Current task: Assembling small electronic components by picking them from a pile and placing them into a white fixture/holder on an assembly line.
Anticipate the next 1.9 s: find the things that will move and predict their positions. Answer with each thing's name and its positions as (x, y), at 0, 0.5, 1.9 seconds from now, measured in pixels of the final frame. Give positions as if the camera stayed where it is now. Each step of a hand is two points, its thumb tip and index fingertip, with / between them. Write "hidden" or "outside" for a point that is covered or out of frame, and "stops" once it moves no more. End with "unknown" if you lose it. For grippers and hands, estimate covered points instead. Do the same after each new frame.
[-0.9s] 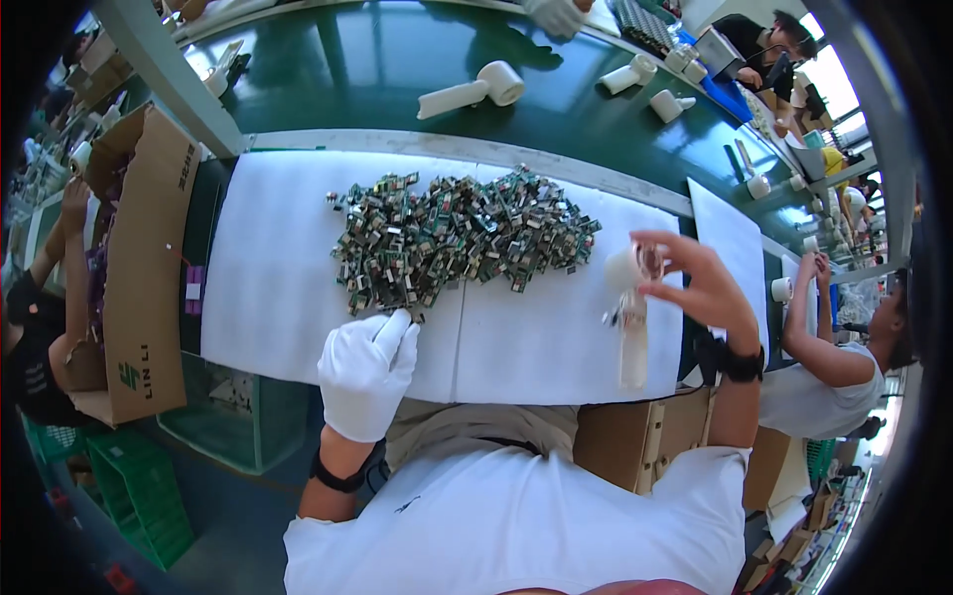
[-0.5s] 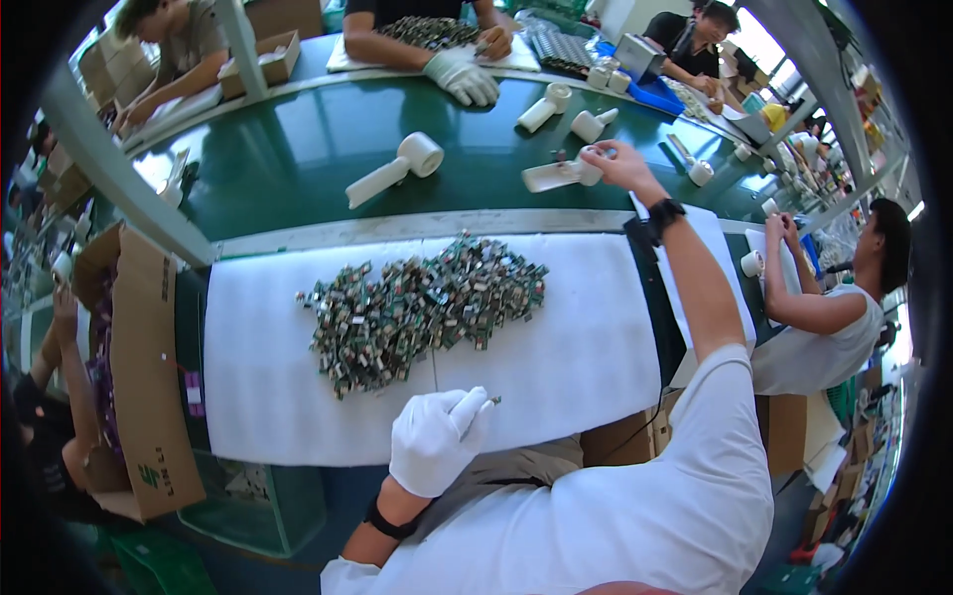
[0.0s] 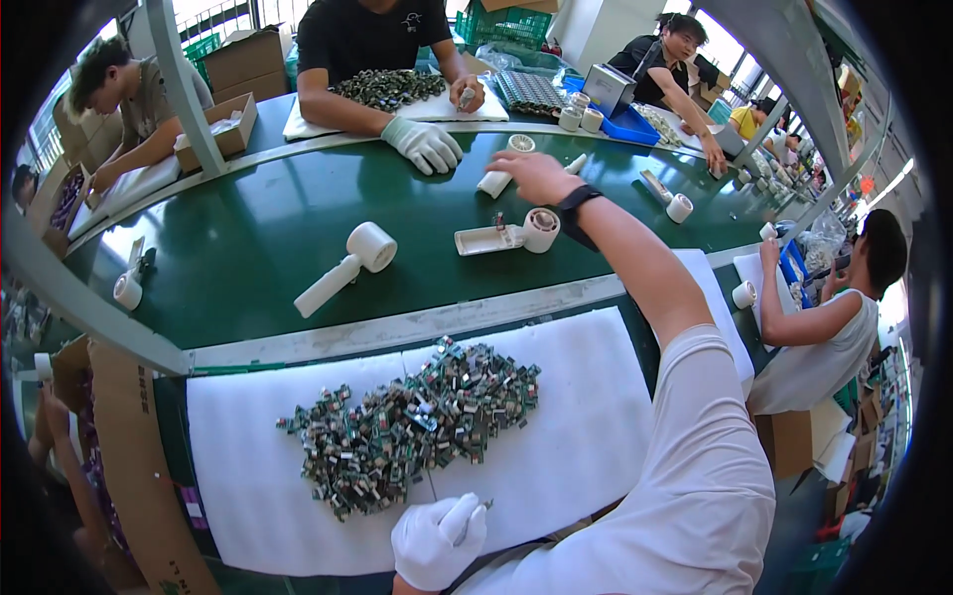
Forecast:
white handheld fan housing: (505, 167) (536, 154) (584, 451)
left hand: (475, 512)/(474, 500) (464, 513)/(464, 497) (551, 528)/(571, 506)
right hand: (515, 188)/(493, 172) (547, 159)/(565, 145) (569, 491)/(563, 474)

